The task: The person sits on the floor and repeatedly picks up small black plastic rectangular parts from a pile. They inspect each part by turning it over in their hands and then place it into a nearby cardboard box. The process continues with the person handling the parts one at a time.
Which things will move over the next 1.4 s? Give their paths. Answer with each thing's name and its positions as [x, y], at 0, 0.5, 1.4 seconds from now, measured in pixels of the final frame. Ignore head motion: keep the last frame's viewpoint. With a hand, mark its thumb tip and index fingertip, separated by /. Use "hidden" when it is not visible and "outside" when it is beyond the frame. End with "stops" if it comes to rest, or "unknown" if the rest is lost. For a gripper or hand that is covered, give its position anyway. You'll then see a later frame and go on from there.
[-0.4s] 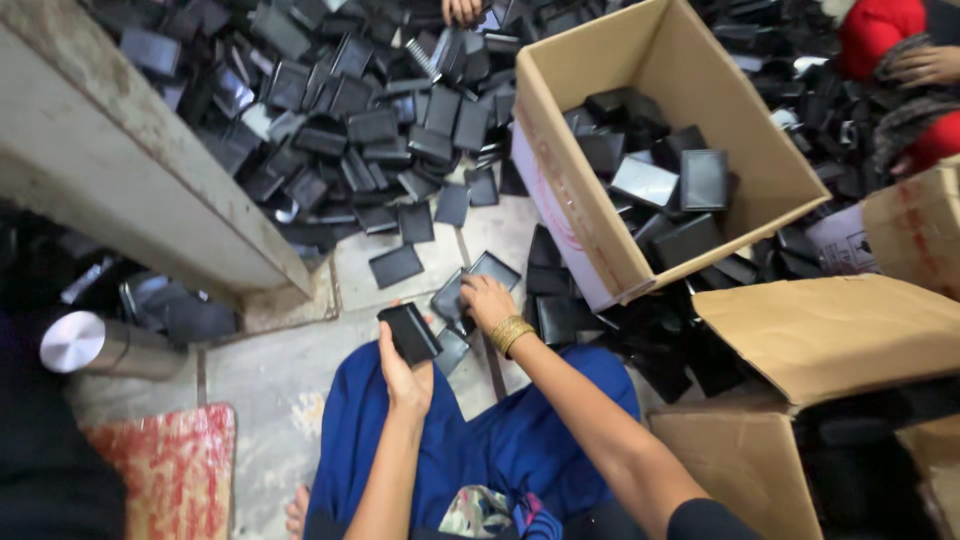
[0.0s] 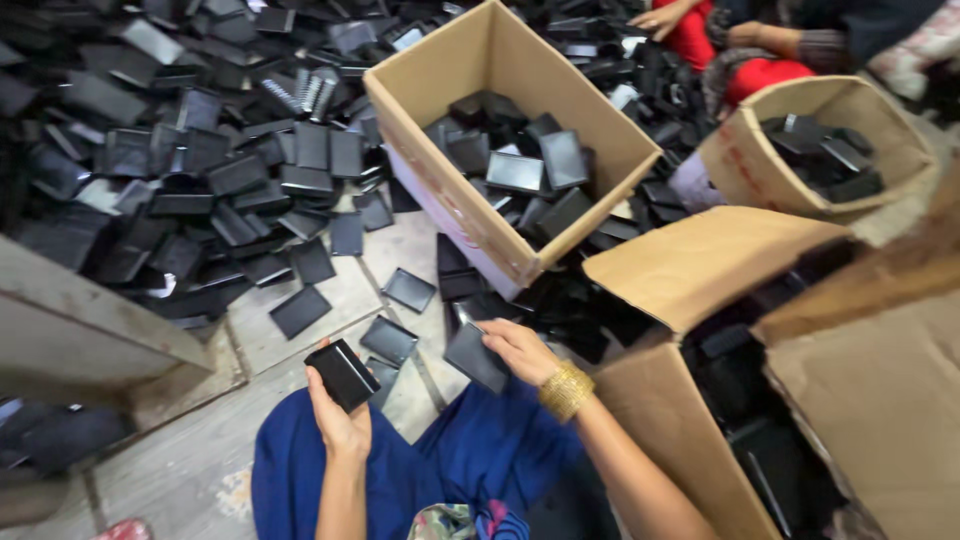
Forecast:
black plastic rectangular case half: [342, 375] [406, 375] [406, 375]
black plastic rectangular case half: [477, 357] [487, 356] [427, 382]
left hand: [308, 369]/[324, 341] [386, 360]/[398, 337] [389, 362]/[399, 339]
right hand: [484, 338]/[477, 321] [484, 391]/[500, 331] [423, 420]/[435, 354]

